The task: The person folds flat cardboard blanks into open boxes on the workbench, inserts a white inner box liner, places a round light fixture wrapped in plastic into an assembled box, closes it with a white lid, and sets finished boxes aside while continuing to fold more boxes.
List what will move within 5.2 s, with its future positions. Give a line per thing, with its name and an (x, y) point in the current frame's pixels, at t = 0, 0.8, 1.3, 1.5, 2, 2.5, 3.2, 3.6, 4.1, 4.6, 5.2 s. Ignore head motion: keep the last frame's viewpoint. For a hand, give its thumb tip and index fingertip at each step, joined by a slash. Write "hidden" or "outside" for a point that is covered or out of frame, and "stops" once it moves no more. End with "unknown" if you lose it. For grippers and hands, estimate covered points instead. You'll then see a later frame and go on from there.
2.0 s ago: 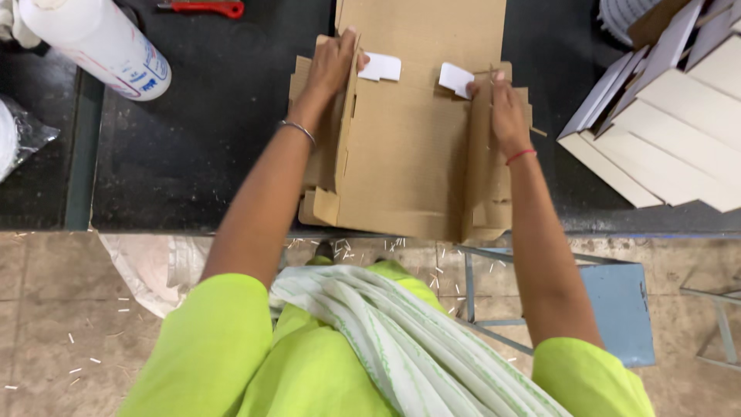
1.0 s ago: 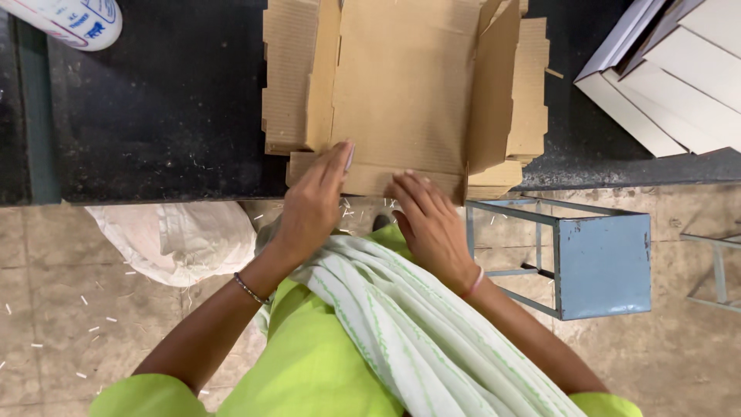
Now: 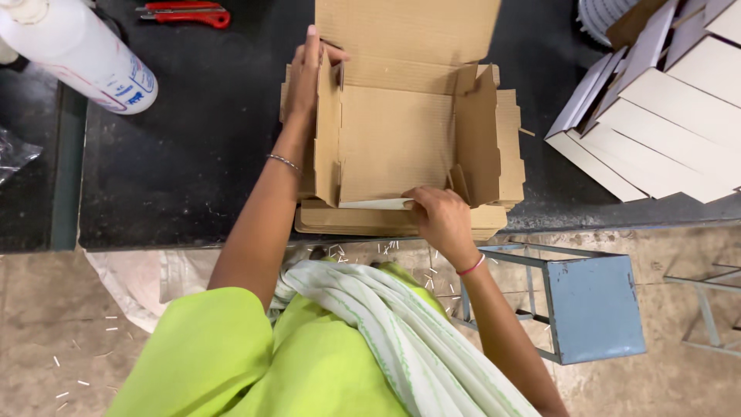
brown and white cardboard box: (399, 127) (400, 128) (402, 131) (402, 127) (429, 104) (437, 99) (406, 113) (422, 101) (418, 102) (420, 96) (420, 93)
left hand: (311, 26)/(345, 61) (351, 89)/(324, 55) (352, 95)/(327, 68) (341, 97)/(325, 70) (422, 180)/(415, 144) (399, 164)/(396, 154) (348, 153)/(355, 155) (409, 164)/(397, 155) (420, 190)/(399, 173) (418, 186)/(404, 181) (406, 148)/(393, 138)
right hand: (417, 206)/(408, 197) (388, 208)/(351, 186) (391, 215)/(394, 202) (367, 205)/(377, 180) (434, 176)/(431, 159) (412, 172)/(424, 165) (478, 167)/(476, 153) (489, 165)/(481, 144) (492, 168)/(485, 150) (482, 167)/(472, 153) (471, 147)/(465, 131)

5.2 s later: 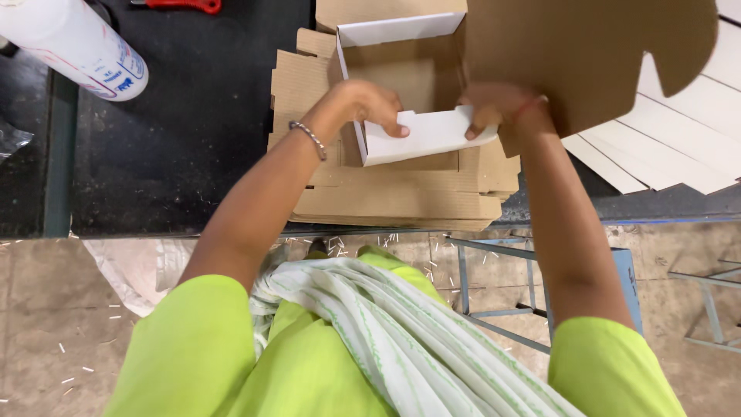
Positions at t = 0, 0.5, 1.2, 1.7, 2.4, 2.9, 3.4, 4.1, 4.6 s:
brown and white cardboard box: (417, 81) (410, 84) (380, 114) (363, 124) (370, 118) (386, 69) (383, 81) stops
stack of white folded boxes: (677, 139) (677, 139) (677, 139) (677, 139) (677, 139) (707, 115) (704, 88) outside (722, 97)
left hand: (404, 139)/(391, 129) (416, 159)/(405, 149) (446, 197)/(434, 137) (404, 202)/(417, 182) (403, 200)/(414, 185) (421, 151)/(439, 119) (537, 139)/(540, 108) (628, 147)/(643, 112) (532, 188)/(511, 145)
right hand: (471, 138)/(464, 121) (435, 165)/(441, 133) (456, 133)/(460, 95) (639, 2)/outside (503, 95)/(497, 97) (595, 171)/(620, 161) outside outside unknown

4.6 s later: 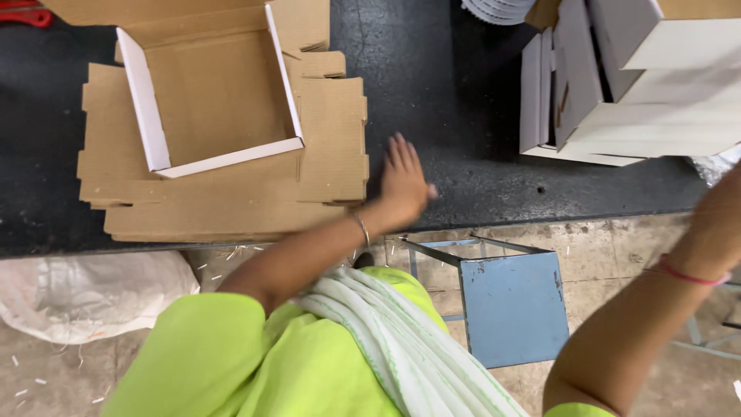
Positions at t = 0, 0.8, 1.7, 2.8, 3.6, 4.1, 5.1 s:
brown and white cardboard box: (214, 93) (191, 84) (434, 107) (387, 115) stops
brown and white cardboard box: (243, 180) (243, 180) (262, 128) (228, 138) (245, 123) (234, 140) (240, 138)
left hand: (434, 191)/(408, 147) (192, 238)/(209, 207) (154, 142)/(151, 134) (100, 167)/(87, 145) (184, 179)/(158, 138) (210, 155)/(193, 124) (198, 99)/(188, 76)

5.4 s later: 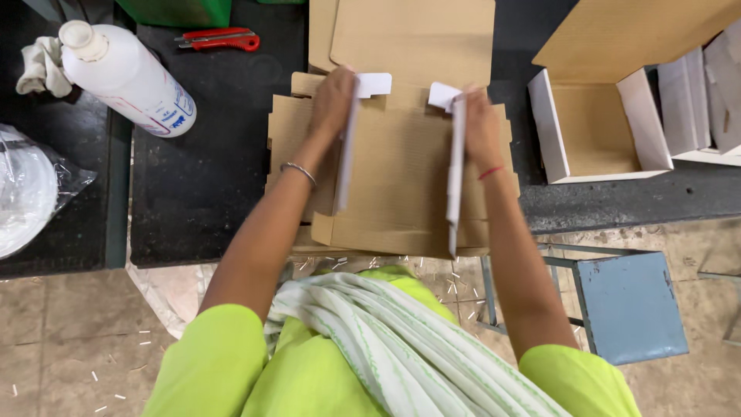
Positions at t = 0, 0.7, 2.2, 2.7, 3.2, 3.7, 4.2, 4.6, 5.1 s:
brown and white cardboard box: (402, 151) (406, 161) (403, 150) (406, 152) (410, 156) (415, 147) (414, 134) (430, 132) (431, 134)
left hand: (356, 69)/(357, 78) (327, 260)/(330, 246) (339, 44)/(353, 65) (343, 87)/(329, 70) (362, 114)/(334, 94) (350, 116)/(331, 94) (352, 139)/(329, 123) (409, 199)/(403, 178) (393, 188)/(394, 182)
right hand: (468, 84)/(460, 99) (485, 263)/(478, 251) (409, 228)/(407, 218) (416, 226)/(397, 210) (393, 232)/(369, 215) (367, 216)/(383, 193) (387, 214)/(391, 196) (432, 202)/(435, 193) (402, 206)/(419, 200)

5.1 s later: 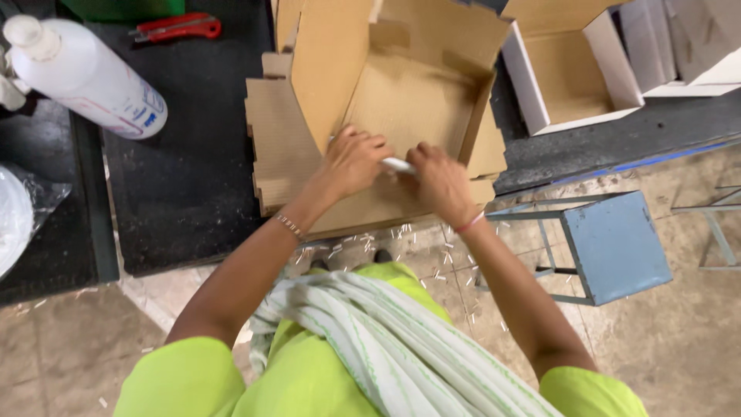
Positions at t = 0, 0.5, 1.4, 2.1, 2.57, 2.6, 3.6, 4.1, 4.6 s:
brown and white cardboard box: (411, 102) (369, 97) (367, 89) (355, 75) (358, 76) (358, 77) (382, 120) stops
left hand: (380, 163)/(381, 157) (353, 164)/(357, 149) (400, 174)/(385, 156) (367, 125)/(352, 95) (393, 134)/(373, 134) (394, 134)/(373, 135) outside outside outside
right hand: (392, 179)/(407, 170) (479, 129)/(467, 108) (476, 127)/(434, 116) (427, 89)/(400, 76) (402, 141)/(402, 112) (400, 141)/(401, 111) (443, 120)/(443, 107) (431, 139)/(429, 126) (439, 135)/(440, 128)

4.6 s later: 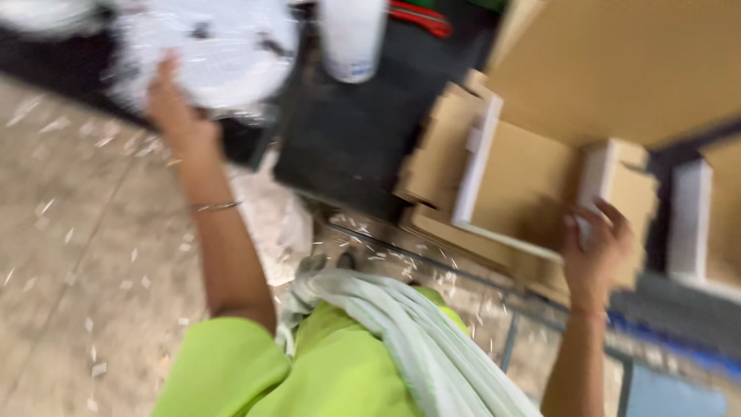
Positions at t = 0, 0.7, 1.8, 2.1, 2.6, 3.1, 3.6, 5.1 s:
brown and white cardboard box: (535, 183) (535, 183) (535, 183) (535, 183) (535, 183) (542, 172) (560, 188) (633, 112)
round light fixture in plastic wrap: (214, 46) (165, 43) (148, 45) (528, 140) (517, 182) (528, 189) (528, 189) hidden
left hand: (171, 60)/(166, 68) (113, 40)/(93, 41) (96, 80)/(103, 54) (475, 103)/(470, 65) (505, 134)/(520, 119) (532, 8)/(501, 6) (496, 124)/(525, 78) (552, 39)/(548, 13)
right hand: (570, 222)/(576, 216) (587, 226)/(586, 215) (569, 215)/(574, 207) (576, 221)/(593, 205) (644, 233)/(655, 223) (706, 85)/(722, 96) (651, 196)/(669, 161) outside

